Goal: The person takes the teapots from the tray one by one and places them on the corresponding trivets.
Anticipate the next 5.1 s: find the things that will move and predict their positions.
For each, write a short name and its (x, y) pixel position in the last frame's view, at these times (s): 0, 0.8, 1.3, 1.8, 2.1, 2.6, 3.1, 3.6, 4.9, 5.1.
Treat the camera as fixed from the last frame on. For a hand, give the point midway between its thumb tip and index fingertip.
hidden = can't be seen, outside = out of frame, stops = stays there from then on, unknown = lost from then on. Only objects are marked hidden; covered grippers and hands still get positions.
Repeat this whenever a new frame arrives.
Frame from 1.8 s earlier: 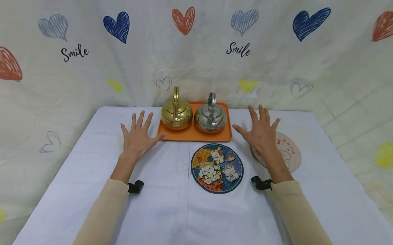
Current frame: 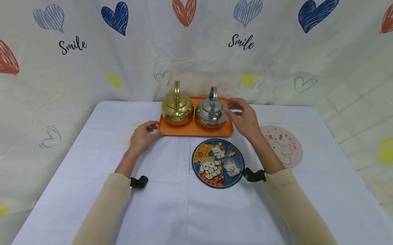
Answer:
silver teapot: (211, 111) (211, 111) (211, 111) (210, 111) (211, 112) (212, 110) (219, 108) (225, 107) (242, 113) (245, 113)
right hand: (231, 105) (223, 103) (219, 101) (219, 100) (219, 101) (221, 100) (228, 99) (236, 97) (255, 104) (258, 105)

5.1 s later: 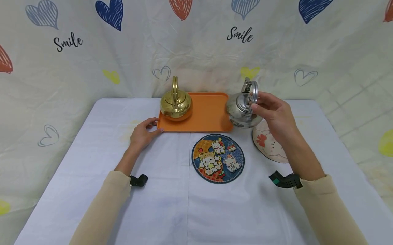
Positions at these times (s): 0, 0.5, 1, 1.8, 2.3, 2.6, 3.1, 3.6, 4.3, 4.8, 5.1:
silver teapot: (244, 108) (252, 113) (260, 114) (271, 121) (276, 126) (279, 128) (281, 130) stops
right hand: (258, 100) (267, 104) (276, 106) (289, 112) (297, 116) (300, 118) (303, 121) (302, 124) (304, 122) (311, 109) (314, 103)

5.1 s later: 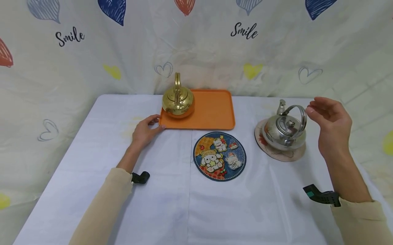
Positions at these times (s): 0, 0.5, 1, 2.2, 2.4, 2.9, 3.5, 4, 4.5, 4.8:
right hand: (319, 103) (303, 96) (285, 94) (241, 96) (236, 98) (225, 101) (214, 101) (206, 100) (197, 99) (194, 100)

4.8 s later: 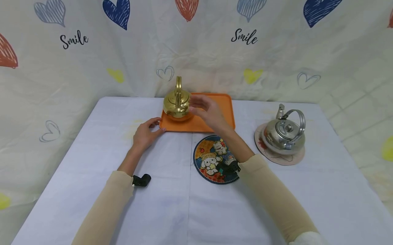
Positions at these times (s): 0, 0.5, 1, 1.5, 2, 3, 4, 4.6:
gold teapot: (179, 103) (179, 103) (179, 103) (178, 105) (178, 106) (190, 106) (200, 113) (207, 119)
right hand: (195, 103) (189, 100) (185, 98) (184, 95) (184, 95) (195, 96) (207, 101) (214, 108)

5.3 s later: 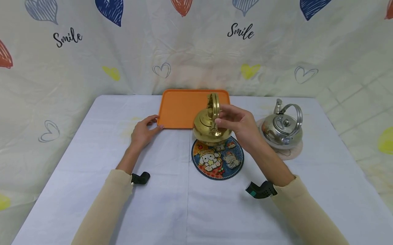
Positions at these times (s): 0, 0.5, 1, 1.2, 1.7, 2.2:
gold teapot: (212, 124) (217, 129) (219, 136) (220, 139) (220, 143) (219, 146)
right hand: (221, 114) (225, 120) (229, 127) (228, 131) (228, 138) (229, 143)

